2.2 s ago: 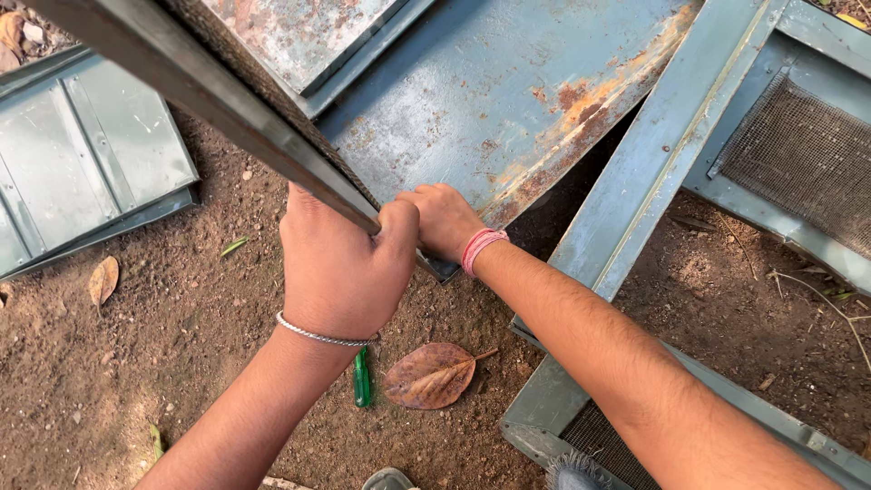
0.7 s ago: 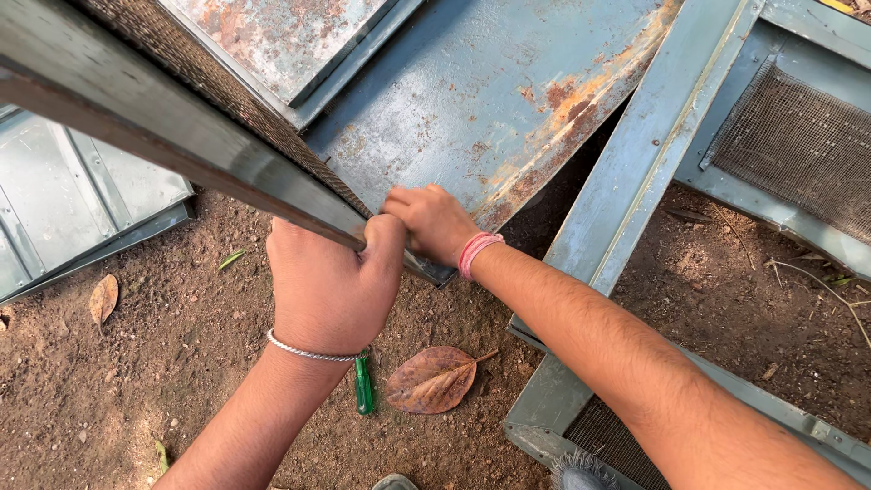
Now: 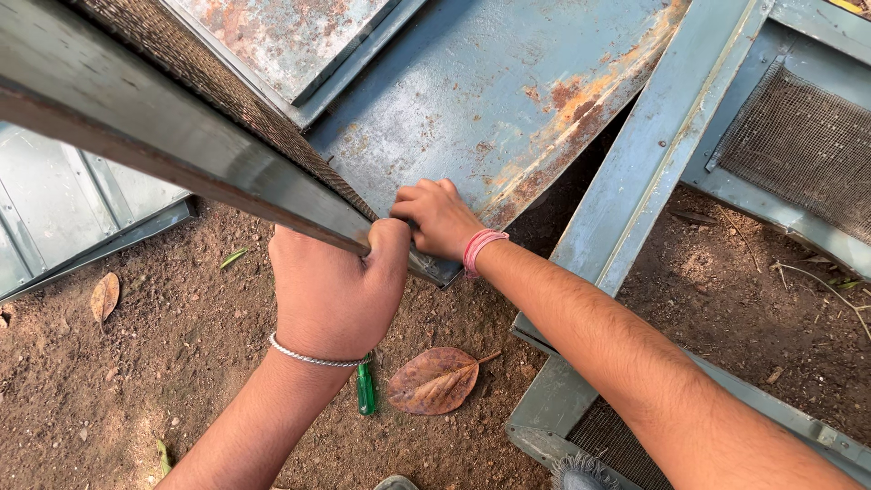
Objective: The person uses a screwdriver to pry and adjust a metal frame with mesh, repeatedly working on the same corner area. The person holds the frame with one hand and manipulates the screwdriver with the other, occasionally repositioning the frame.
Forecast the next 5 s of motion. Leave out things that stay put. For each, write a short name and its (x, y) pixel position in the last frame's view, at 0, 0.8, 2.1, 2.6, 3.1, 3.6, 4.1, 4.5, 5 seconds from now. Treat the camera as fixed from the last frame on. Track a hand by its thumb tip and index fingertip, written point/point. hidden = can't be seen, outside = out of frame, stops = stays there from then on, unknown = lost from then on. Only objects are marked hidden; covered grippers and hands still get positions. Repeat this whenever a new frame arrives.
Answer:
grey-green metal frame with mesh: (184, 98) (153, 96) (133, 92) (132, 87) (138, 97) (147, 99) (154, 104) (161, 103) (166, 105)
right hand: (410, 229)/(396, 221) (407, 234)/(390, 223) (398, 236)/(391, 224) (393, 228)/(393, 220) (404, 235)/(402, 232) (393, 233)/(398, 234) (403, 239)/(397, 230) (402, 237)/(396, 231) (400, 232)/(394, 226)

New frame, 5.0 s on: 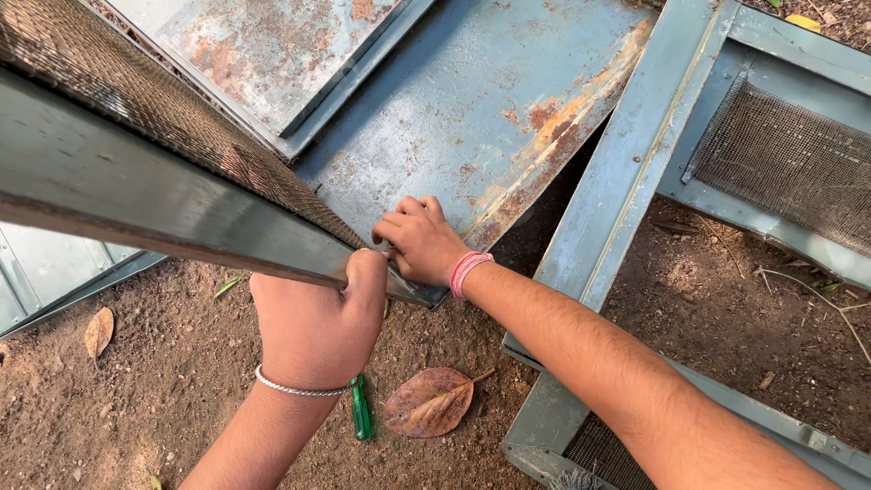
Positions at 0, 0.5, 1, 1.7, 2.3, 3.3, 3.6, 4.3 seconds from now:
green-handled screwdriver: (361, 400) (361, 400) (361, 400) (361, 400) (361, 400) (360, 344) (359, 344) (310, 388)
grey-green metal frame with mesh: (163, 143) (169, 145) (167, 142) (163, 148) (165, 130) (346, 124) (350, 127) (409, 132)
left hand: (364, 255)/(358, 293) (363, 253)/(358, 288) (363, 252)/(353, 291) (358, 256)/(351, 290) (363, 252)/(350, 288) (390, 374)/(355, 370) (371, 376)/(355, 374) (312, 424)/(306, 397)
right hand: (392, 254)/(387, 248) (395, 256)/(390, 252) (400, 256)/(388, 252) (392, 260)/(390, 254) (402, 252)/(389, 251) (433, 282)/(447, 277) (435, 286)/(444, 277) (435, 284)/(431, 267)

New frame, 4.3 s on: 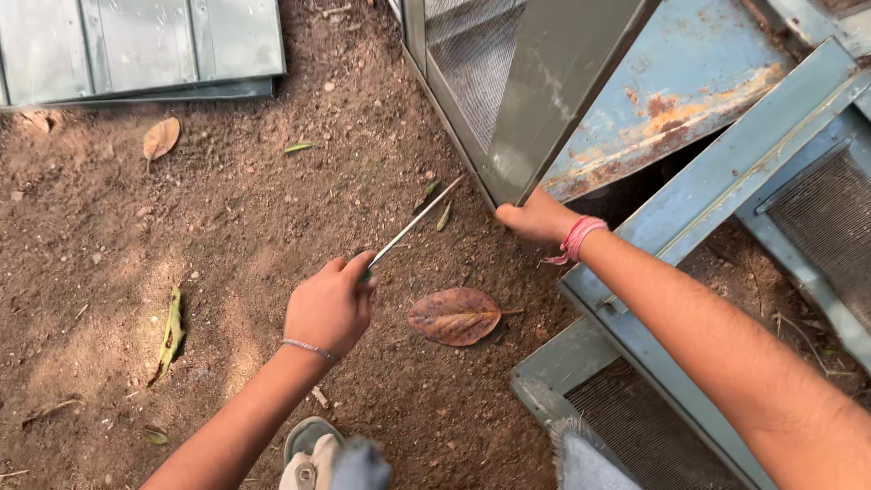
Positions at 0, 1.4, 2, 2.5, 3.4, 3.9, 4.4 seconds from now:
green-handled screwdriver: (388, 248) (384, 243) (378, 239) (371, 226) (375, 225) (375, 229) (357, 206)
grey-green metal frame with mesh: (538, 61) (549, 71) (560, 74) (564, 74) (563, 80) (565, 81) (575, 72)
left hand: (372, 283)/(371, 259) (355, 277)/(367, 251) (349, 269)/(361, 244) (324, 256)/(349, 231) (328, 252)/(353, 229) (328, 257)/(355, 231) (325, 230)/(339, 204)
right hand: (500, 213)/(498, 198) (510, 206)/(512, 198) (512, 207)/(513, 204) (512, 204)/(514, 200) (513, 204)/(519, 202) stops

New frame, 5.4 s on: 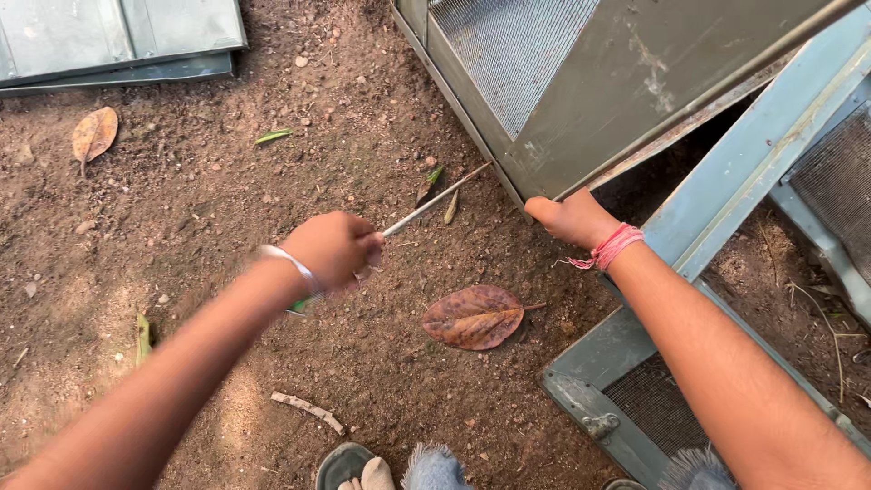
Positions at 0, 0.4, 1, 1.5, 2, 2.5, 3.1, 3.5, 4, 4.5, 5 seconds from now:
green-handled screwdriver: (391, 233) (390, 243) (400, 251) (401, 250) (377, 224) (369, 204) (378, 224) (419, 253) (415, 256) (391, 256) (394, 267)
left hand: (382, 238)/(374, 258) (392, 232)/(388, 264) (418, 227)/(416, 255) (414, 213)/(411, 222) (411, 218)/(406, 212) (409, 197)/(408, 189) (424, 211)/(415, 201) (441, 204)/(439, 222) (439, 209)/(445, 216) (419, 221)/(416, 221) (399, 294)/(379, 279)

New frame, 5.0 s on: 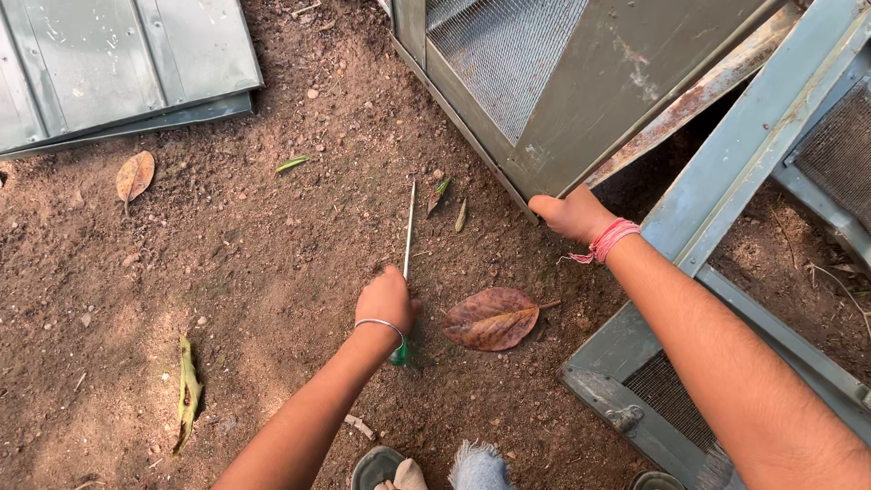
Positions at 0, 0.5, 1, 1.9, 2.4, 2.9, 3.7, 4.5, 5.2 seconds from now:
green-handled screwdriver: (406, 272) (401, 250) (413, 260) (409, 260) (407, 254) (408, 245) (412, 248) stops
grey-green metal frame with mesh: (578, 61) (578, 64) (579, 63) (583, 54) (578, 75) (574, 88) stops
left hand: (411, 297)/(392, 284) (392, 268)/(381, 265) (408, 288)/(390, 279) (393, 293)/(386, 280) (394, 278)/(386, 267) stops

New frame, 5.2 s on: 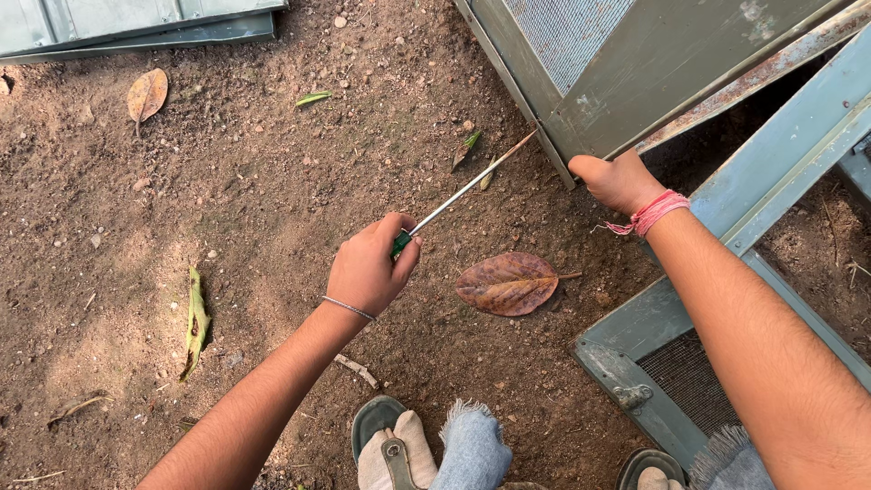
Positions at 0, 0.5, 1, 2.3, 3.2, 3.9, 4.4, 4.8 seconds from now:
green-handled screwdriver: (434, 215) (435, 215) (429, 213) (435, 212) (422, 204) stops
grey-green metal frame with mesh: (637, 41) (638, 36) (655, 18) (652, 23) (660, 11) stops
left hand: (417, 239)/(407, 230) (417, 240)/(407, 231) (413, 239)/(403, 230) (421, 234)/(414, 236) (413, 226)/(394, 222) (413, 225)/(398, 225) (407, 229)/(393, 221) (407, 229)/(393, 216)

